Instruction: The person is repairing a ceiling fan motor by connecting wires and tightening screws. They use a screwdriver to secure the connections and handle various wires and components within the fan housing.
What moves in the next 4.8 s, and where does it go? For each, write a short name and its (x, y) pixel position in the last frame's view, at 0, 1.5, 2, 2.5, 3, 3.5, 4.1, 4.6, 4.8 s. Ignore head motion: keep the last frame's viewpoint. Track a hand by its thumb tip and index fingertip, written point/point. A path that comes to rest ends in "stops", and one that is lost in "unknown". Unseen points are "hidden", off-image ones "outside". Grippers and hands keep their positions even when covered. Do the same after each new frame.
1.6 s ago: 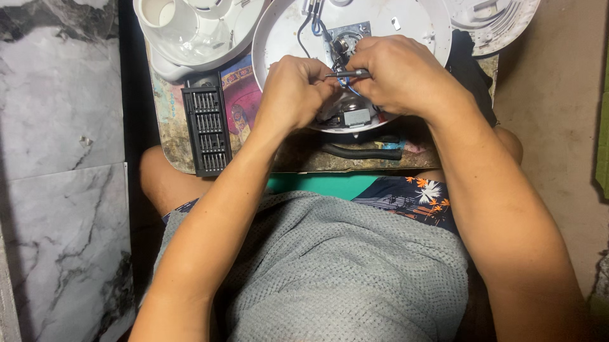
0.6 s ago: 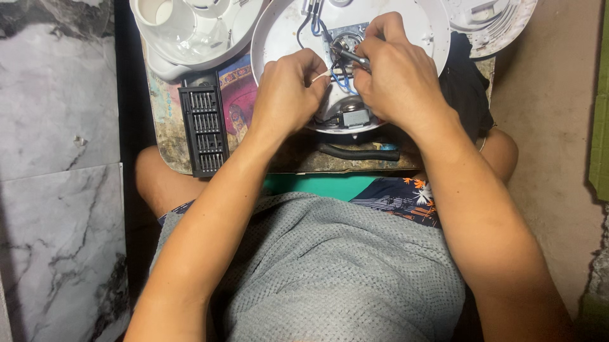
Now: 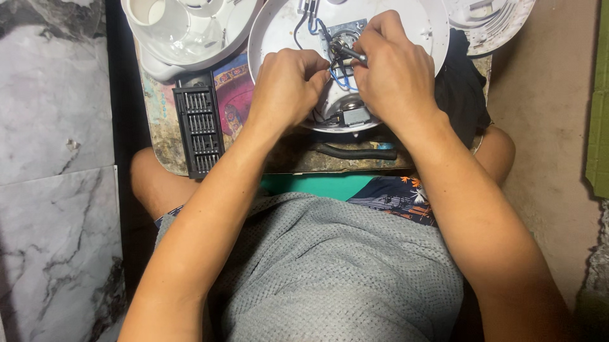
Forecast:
gray precision screwdriver: (358, 56) (363, 19) (355, 20) (352, 24) (346, 29) (343, 32) stops
left hand: (328, 72)/(325, 68) (325, 72)/(323, 63) (319, 79)/(323, 72) (321, 73)/(323, 66) (325, 66)/(325, 61) (317, 64)/(319, 60) (318, 65)/(310, 66) (326, 90)/(333, 70) (328, 95)/(338, 70)
right hand: (358, 64)/(363, 50) (352, 64)/(374, 52) (351, 64)/(373, 43) (349, 60)/(373, 39) (350, 54)/(363, 38) (361, 57)/(373, 37) (356, 60)/(369, 36) (356, 63)/(370, 40) (367, 61)/(372, 43)

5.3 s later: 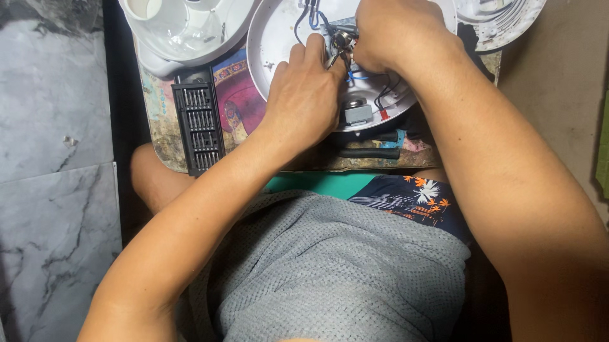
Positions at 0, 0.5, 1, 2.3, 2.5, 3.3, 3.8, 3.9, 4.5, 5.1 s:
gray precision screwdriver: (349, 28) hidden hidden hidden hidden hidden (369, 27) (378, 13) (372, 14) (391, 15)
right hand: (375, 54)/(376, 35) (372, 53)/(375, 37) (366, 53)/(374, 32) (366, 57)/(371, 39) (364, 58)/(369, 41) (365, 52)/(372, 36) (364, 47)/(372, 30) (369, 38)/(376, 26) (363, 42)/(379, 33) (377, 42)/(377, 33)

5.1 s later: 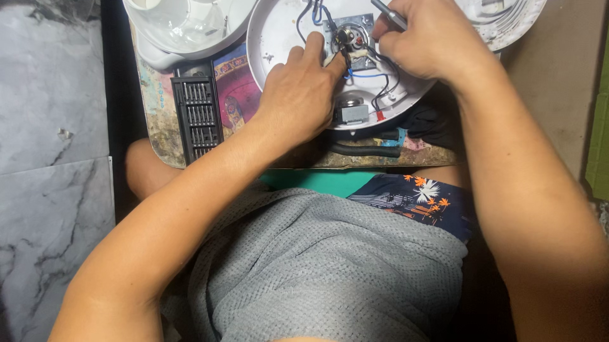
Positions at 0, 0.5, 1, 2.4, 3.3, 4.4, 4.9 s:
gray precision screwdriver: (393, 16) (381, 22) (367, 21) (392, 7) (391, 9) (356, 38) (348, 40)
left hand: (324, 89)/(336, 58) (330, 88)/(339, 59) (324, 89)/(337, 59) (324, 92)/(333, 64) (323, 94)/(335, 62) (324, 95)/(334, 66) (328, 90)/(334, 70)
right hand: (379, 43)/(378, 34) (371, 38)/(376, 35) (360, 44)/(377, 29) (390, 22)/(393, 9) (390, 25)/(393, 11) (349, 56)/(349, 37) (353, 55)/(349, 38)

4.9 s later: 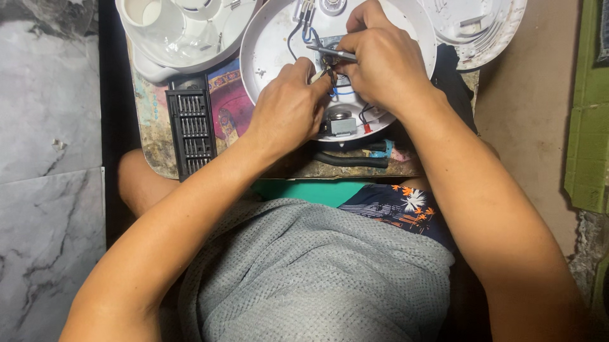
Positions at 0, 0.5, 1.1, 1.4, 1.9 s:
gray precision screwdriver: (341, 54) (346, 52) (337, 38) (337, 33) (336, 26)
left hand: (321, 101)/(327, 82) (321, 100)/(330, 80) (317, 99)/(339, 77) (315, 100)/(339, 77) (316, 100)/(336, 73)
right hand: (345, 69)/(341, 53) (344, 66)/(344, 49) (354, 62)/(347, 45) (353, 60)/(342, 46) (338, 42)/(347, 33)

